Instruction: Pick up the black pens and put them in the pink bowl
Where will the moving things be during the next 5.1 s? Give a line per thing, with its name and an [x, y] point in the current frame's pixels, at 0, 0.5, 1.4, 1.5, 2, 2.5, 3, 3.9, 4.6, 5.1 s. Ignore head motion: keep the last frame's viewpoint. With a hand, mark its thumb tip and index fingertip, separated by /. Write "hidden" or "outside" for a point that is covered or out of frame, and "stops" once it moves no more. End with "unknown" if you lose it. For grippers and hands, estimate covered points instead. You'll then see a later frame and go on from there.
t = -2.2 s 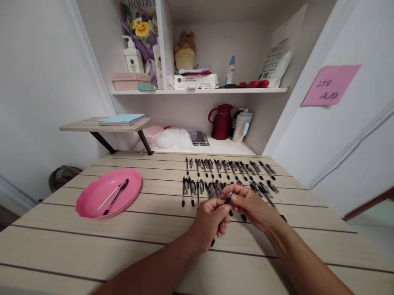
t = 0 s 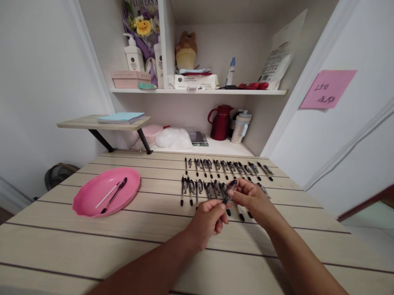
black pen: [222, 208] [218, 205] [145, 164] [134, 170] [115, 188] [118, 194] stops
black pen: [267, 204] [267, 204] [267, 204] [267, 204] [267, 204] [233, 206] [229, 216] stops
clear and black pen cap: [231, 186] [226, 190] [150, 159] [138, 164] hidden hidden hidden hidden hidden hidden
left hand: [225, 205]/[231, 208] [222, 207]/[226, 210] [149, 168]/[151, 165] [136, 172]/[137, 169] [123, 185]/[122, 187] [222, 197]/[224, 195] [236, 207]/[230, 209] [235, 210]/[238, 213] stops
right hand: [229, 192]/[229, 190] [223, 197]/[231, 200] [270, 203]/[277, 210] [269, 205]/[277, 213] [267, 208]/[274, 214] [236, 207]/[239, 214] [252, 201]/[253, 203] [254, 178]/[256, 180] [241, 187]/[239, 182] [242, 189]/[241, 182]

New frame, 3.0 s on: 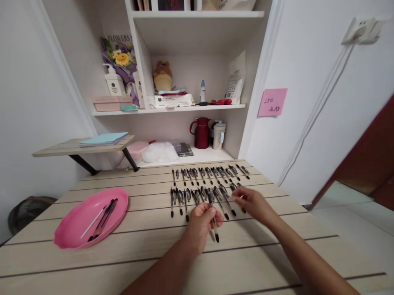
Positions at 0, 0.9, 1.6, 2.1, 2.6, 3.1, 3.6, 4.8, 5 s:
left hand: [218, 208]/[214, 212] [218, 212]/[222, 214] [218, 212]/[221, 214] [218, 212]/[221, 214] [220, 213]/[219, 214] [219, 213]/[219, 213] [220, 213]/[219, 214] [215, 210]/[216, 213] [214, 210]/[216, 212]
right hand: [233, 201]/[234, 203] [230, 181]/[232, 181] [220, 189]/[219, 185] [221, 192]/[220, 185] [221, 193]/[220, 186] [223, 191]/[215, 190] [221, 196]/[218, 196] [212, 195]/[211, 197] [215, 192]/[212, 193]

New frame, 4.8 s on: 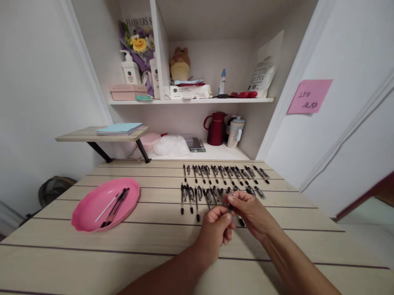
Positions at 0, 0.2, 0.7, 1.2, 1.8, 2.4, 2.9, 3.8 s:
black pen: [226, 218] [226, 219] [226, 220] [228, 220] [227, 212] [218, 205] [126, 178] [117, 208]
clear and black pen cap: [259, 193] [259, 193] [260, 190] [246, 179] [232, 196] [223, 189] [134, 169] hidden
left hand: [231, 215]/[231, 217] [230, 215]/[231, 216] [231, 214]/[233, 217] [233, 216]/[234, 218] [231, 214]/[231, 217] [223, 204]/[224, 204] [131, 179]/[133, 171] [186, 203]/[189, 201]
right hand: [229, 198]/[228, 199] [233, 195]/[228, 196] [257, 189]/[261, 193] [245, 182]/[243, 178] [228, 200]/[229, 198] [258, 182]/[254, 183] [254, 194]/[257, 198] [252, 201]/[263, 209]

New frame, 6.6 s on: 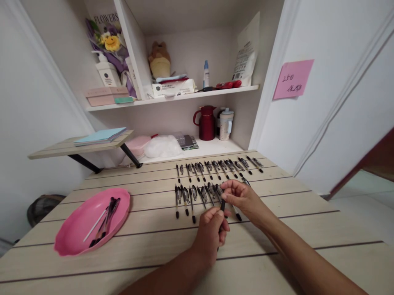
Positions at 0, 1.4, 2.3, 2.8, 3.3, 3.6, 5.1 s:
black pen: [220, 223] [221, 225] [221, 223] [220, 223] [222, 222] [221, 219] [95, 205]
clear and black pen cap: [246, 182] [246, 182] [249, 181] [250, 180] [234, 181] [228, 188] [106, 193]
left hand: [223, 211]/[230, 216] [223, 211]/[231, 217] [222, 211]/[230, 217] [223, 212]/[231, 215] [223, 211]/[231, 212] [223, 211]/[231, 216] [102, 203]/[104, 201]
right hand: [222, 196]/[222, 189] [226, 201]/[224, 198] [241, 177]/[240, 181] [248, 182]/[250, 186] [236, 180]/[235, 177] [230, 187]/[230, 183] unknown

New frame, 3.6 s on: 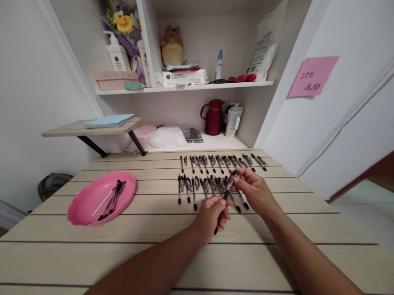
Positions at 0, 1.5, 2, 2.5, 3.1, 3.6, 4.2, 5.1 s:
black pen: [223, 206] [103, 184] [109, 197] [109, 199] stops
black pen: [242, 197] [242, 197] [242, 197] [242, 197] [239, 194] [214, 208] [215, 215] [219, 215]
clear and black pen cap: [232, 179] [114, 173] hidden hidden hidden hidden hidden hidden
left hand: [225, 201]/[232, 206] [110, 183]/[112, 182] [116, 199]/[112, 198] [122, 184]/[122, 180] [231, 221]/[230, 219] [212, 194]/[213, 200] [217, 201]/[220, 204] [225, 207]/[227, 209]

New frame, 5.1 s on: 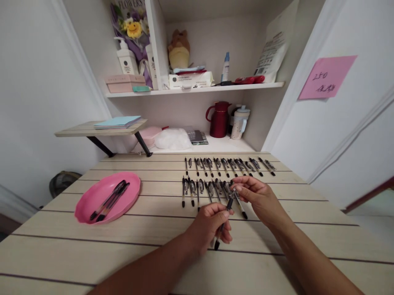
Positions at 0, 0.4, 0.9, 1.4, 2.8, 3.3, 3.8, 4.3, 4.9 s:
black pen: [224, 220] [222, 220] [221, 217] [222, 214] [223, 215] [222, 212] stops
left hand: [230, 212]/[232, 215] [229, 211]/[230, 214] [229, 210]/[227, 212] [228, 210]/[226, 212] [229, 212]/[227, 213] [227, 211]/[226, 213] [227, 210]/[225, 212] [224, 208]/[222, 209] [225, 211]/[223, 212]
right hand: [236, 187]/[233, 181] [232, 191]/[229, 185] [231, 192]/[228, 185] [236, 188]/[226, 185] [233, 197]/[232, 196] [231, 195]/[226, 192] [231, 195]/[227, 194] [252, 178]/[248, 177] [249, 184]/[249, 179]

